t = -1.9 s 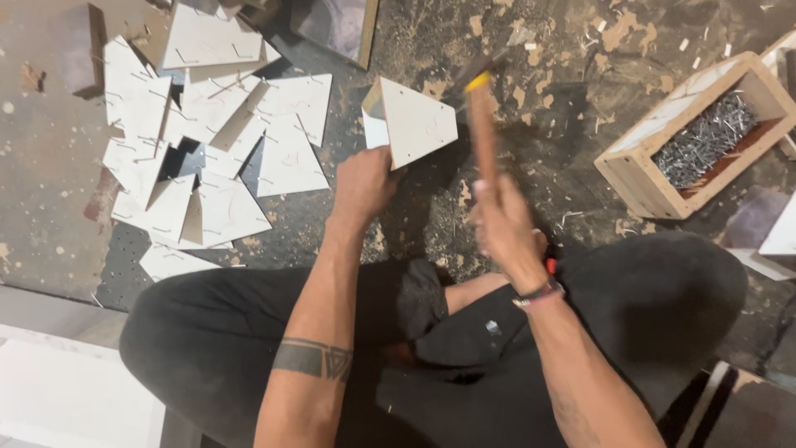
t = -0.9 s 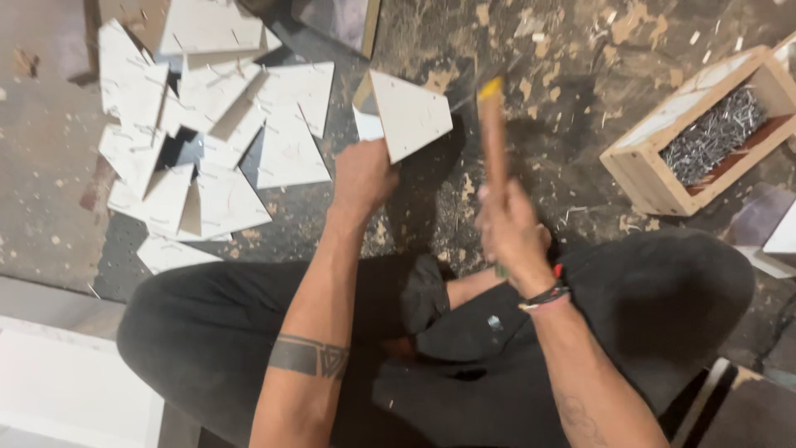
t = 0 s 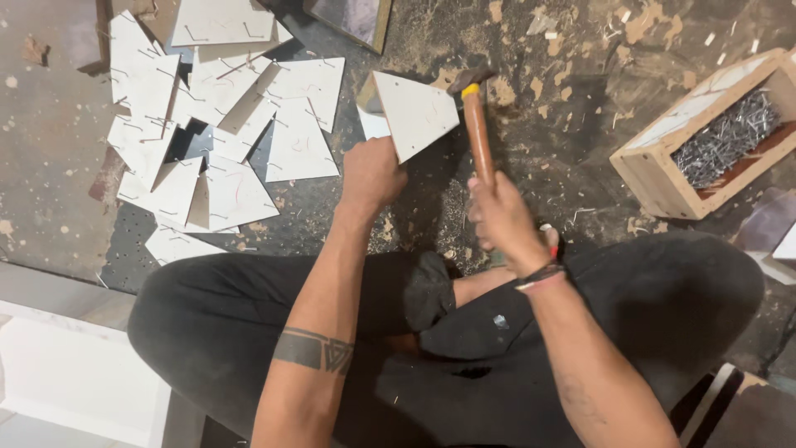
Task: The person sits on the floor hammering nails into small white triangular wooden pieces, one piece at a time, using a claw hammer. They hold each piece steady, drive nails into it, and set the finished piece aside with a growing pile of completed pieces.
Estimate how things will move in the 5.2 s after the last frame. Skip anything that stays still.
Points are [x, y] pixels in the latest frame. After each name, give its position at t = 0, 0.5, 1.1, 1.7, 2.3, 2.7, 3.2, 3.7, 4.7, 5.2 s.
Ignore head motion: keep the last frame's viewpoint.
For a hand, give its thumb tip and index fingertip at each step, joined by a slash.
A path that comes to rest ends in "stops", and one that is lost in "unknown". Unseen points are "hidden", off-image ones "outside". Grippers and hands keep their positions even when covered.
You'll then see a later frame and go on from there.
claw hammer with yellow band: [479, 143] [439, 146] [428, 152] [492, 115] [617, 175] [540, 122] [493, 168] [551, 146] stops
assembled tapered wooden box: [409, 115] [402, 120] [387, 122] [399, 132] [399, 130] [402, 131] [403, 136] [522, 173] [530, 181] [554, 187]
left hand: [394, 164]/[393, 160] [390, 174]/[387, 166] [379, 177]/[377, 169] [383, 186]/[380, 177] [386, 182]/[382, 176] [386, 184]/[383, 177] [388, 185]/[384, 178] [468, 216]/[480, 190] [489, 175]/[461, 138] [478, 154]/[507, 160]
right hand: [471, 187]/[474, 197] [436, 184]/[441, 191] [420, 192]/[428, 204] [463, 183]/[455, 197] [503, 223]/[483, 213] [483, 202]/[468, 211] [477, 206]/[473, 216] [556, 182]/[554, 144] [577, 199]/[597, 144] [576, 237]/[643, 164]

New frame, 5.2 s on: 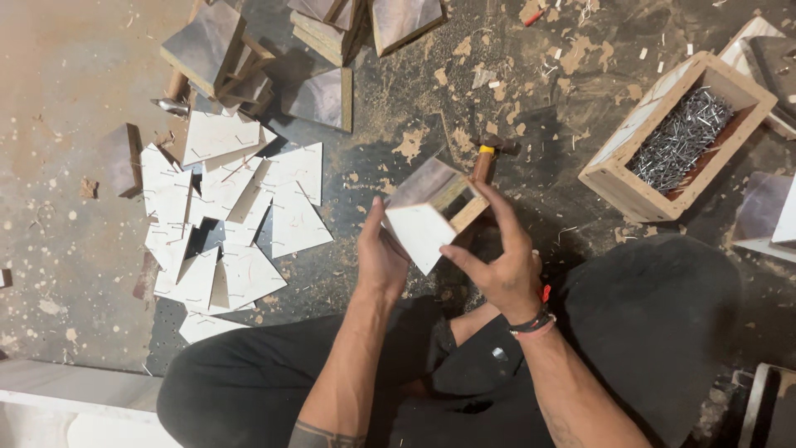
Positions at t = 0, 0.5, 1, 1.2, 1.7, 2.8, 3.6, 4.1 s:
assembled tapered wooden box: [434, 214] [446, 240] [445, 242] [435, 247] outside hidden hidden hidden
white trapezoid panel with nails: [297, 168] [297, 168] [297, 168] [297, 168] [297, 168] [297, 168] [384, 145] [353, 163]
white trapezoid panel with nails: [297, 224] [297, 224] [297, 224] [297, 224] [297, 224] [297, 224] [347, 199] [283, 188]
left hand: [375, 201]/[409, 199] [390, 210]/[426, 212] [399, 212]/[415, 213] [400, 216]/[424, 221] [438, 222]/[439, 214] [461, 239]/[458, 234] [358, 197]/[355, 172] [293, 176]/[246, 150]
right hand: [442, 250]/[481, 183] [447, 271]/[484, 184] [459, 259]/[472, 200] [459, 276]/[476, 207] outside [773, 211]/outside [414, 204]/[418, 183] [313, 130]/[322, 103]

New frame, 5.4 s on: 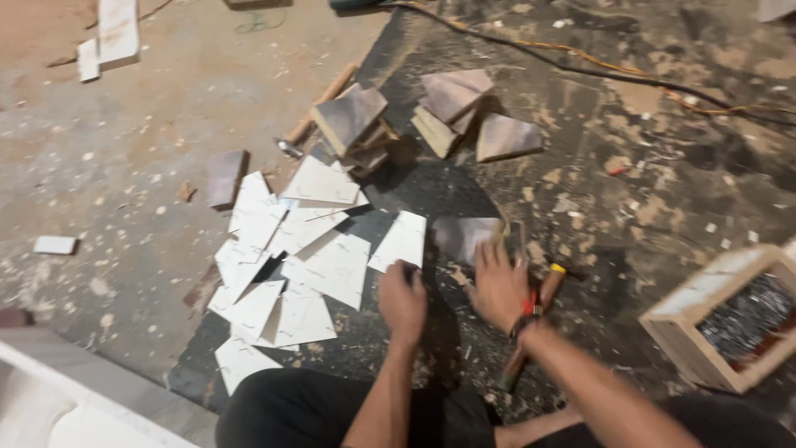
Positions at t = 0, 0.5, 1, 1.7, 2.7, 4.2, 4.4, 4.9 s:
white trapezoid panel with nails: [402, 241] [532, 317] [575, 299] [570, 306] [533, 303] [507, 293] stops
thick grey marbled wooden piece: [468, 238] [510, 289] [522, 312] [511, 327] [537, 350] [521, 337] stops
left hand: [417, 271]/[411, 269] [518, 362]/[514, 351] [504, 347]/[507, 315] [500, 380]/[503, 315] [519, 347]/[514, 305] [504, 334]/[505, 324] [508, 336]/[507, 324] [513, 329]/[499, 307]
right hand: [466, 284]/[480, 243] [549, 346]/[568, 296] [623, 338]/[646, 319] [624, 336]/[626, 327] [562, 336]/[556, 327] [548, 333]/[549, 331] stops

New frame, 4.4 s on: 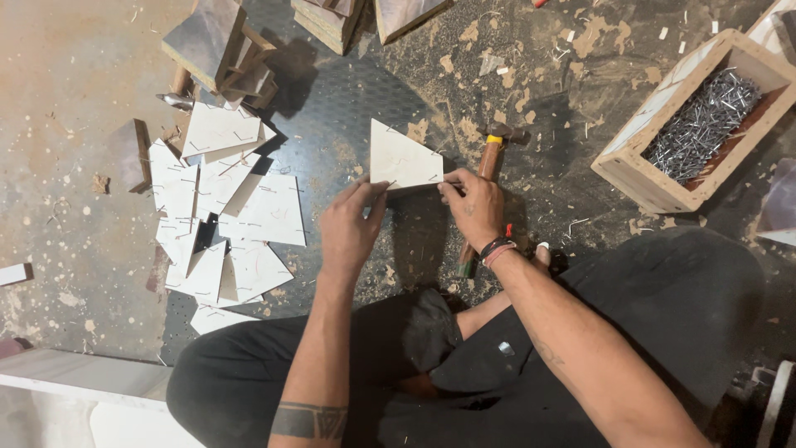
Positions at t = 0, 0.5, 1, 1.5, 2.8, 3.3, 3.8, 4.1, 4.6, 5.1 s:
claw hammer with yellow band: [486, 174] [486, 174] [486, 174] [486, 174] [486, 174] [486, 174] [479, 189] [479, 194] [465, 220] [429, 225]
white trapezoid panel with nails: [402, 159] [399, 160] [395, 159] [397, 156] [391, 162] [374, 152] [367, 156] [362, 155] stops
thick grey marbled wooden piece: [412, 194] [409, 195] [409, 189] [411, 188] [398, 196] [378, 186] [370, 191] stops
left hand: [385, 195]/[383, 184] [391, 187]/[372, 170] [394, 184]/[360, 157] [393, 182]/[361, 154] [403, 198]/[382, 190] [385, 183]/[369, 180] [379, 188]/[363, 184] [374, 190]/[358, 185] stops
right hand: [443, 183]/[445, 182] [442, 183]/[443, 182] [438, 179]/[439, 178] [439, 182]/[440, 180] [436, 183]/[437, 181] [420, 167]/[420, 164] [458, 201]/[477, 186] [455, 228]/[465, 215] [455, 246]/[456, 231] [415, 245]/[418, 220]

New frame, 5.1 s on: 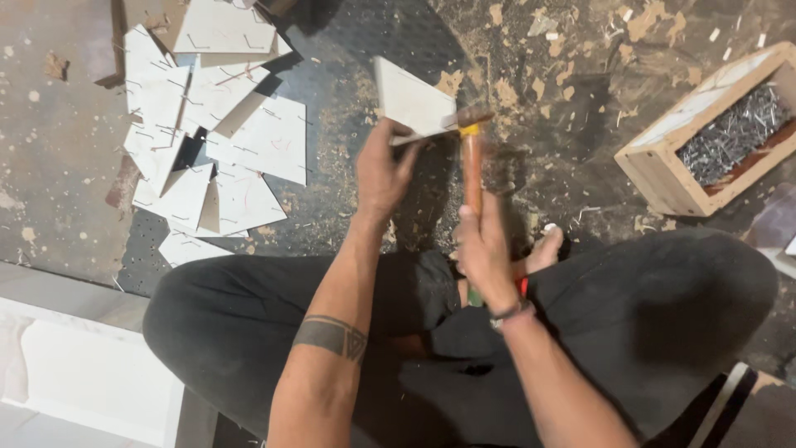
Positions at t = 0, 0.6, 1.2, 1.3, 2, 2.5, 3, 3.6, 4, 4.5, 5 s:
claw hammer with yellow band: [473, 187] [531, 160] [547, 176] [477, 189] [473, 194] [466, 196] [468, 185] [547, 198] [563, 204] [441, 190] [515, 163]
white trapezoid panel with nails: [412, 100] [413, 106] [407, 109] [403, 109] [403, 111] [403, 111] [403, 113] [404, 118] [403, 119] [394, 118] [409, 122]
left hand: [420, 142]/[404, 133] [419, 141]/[403, 133] [415, 146]/[397, 138] [412, 145]/[397, 137] [411, 147]/[396, 124] [412, 151]/[396, 121] [411, 154]/[396, 123] [406, 158]/[381, 106] [405, 160]/[378, 107] [403, 162]/[373, 108] [402, 144]/[366, 106]
right hand: [465, 203]/[468, 179] [512, 202]/[505, 207] [553, 224]/[522, 197] [469, 207]/[474, 199] [465, 223]/[461, 212] [463, 223]/[455, 213] [461, 226]/[460, 217] [505, 237]/[501, 216] [516, 229]/[482, 237] [437, 228]/[447, 216] [499, 187]/[500, 184]

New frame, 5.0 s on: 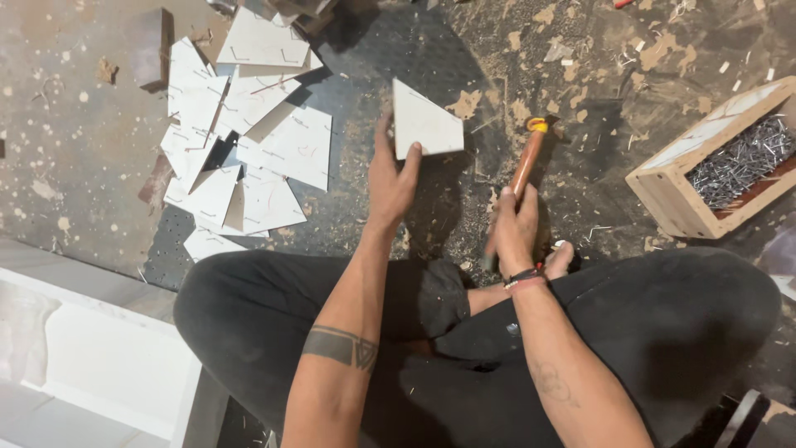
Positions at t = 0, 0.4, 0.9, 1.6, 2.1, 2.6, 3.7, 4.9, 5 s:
white trapezoid panel with nails: [424, 123] [450, 213] [487, 129] [519, 96] [538, 127] [538, 137] [497, 127] [468, 127] [470, 128]
thick grey marbled wooden piece: hidden [476, 231] [440, 136] [523, 64] [522, 99] [528, 106] hidden hidden hidden
thick grey marbled wooden piece: hidden hidden hidden outside [460, 74] [434, 118] [470, 171] [461, 164] [463, 166]
left hand: [416, 143]/[385, 108] [445, 152]/[450, 157] [419, 109]/[417, 89] outside [445, 128]/[450, 94] [464, 137]/[470, 97] [445, 170]/[436, 128] [431, 157]/[422, 141] [430, 158]/[422, 145]
right hand: [507, 191]/[508, 189] [514, 163]/[496, 157] [514, 145]/[514, 134] [540, 113]/[543, 109] [568, 142]/[568, 135] [562, 161]/[559, 152] [520, 150]/[524, 136] [506, 160]/[508, 148] [508, 161]/[511, 151]

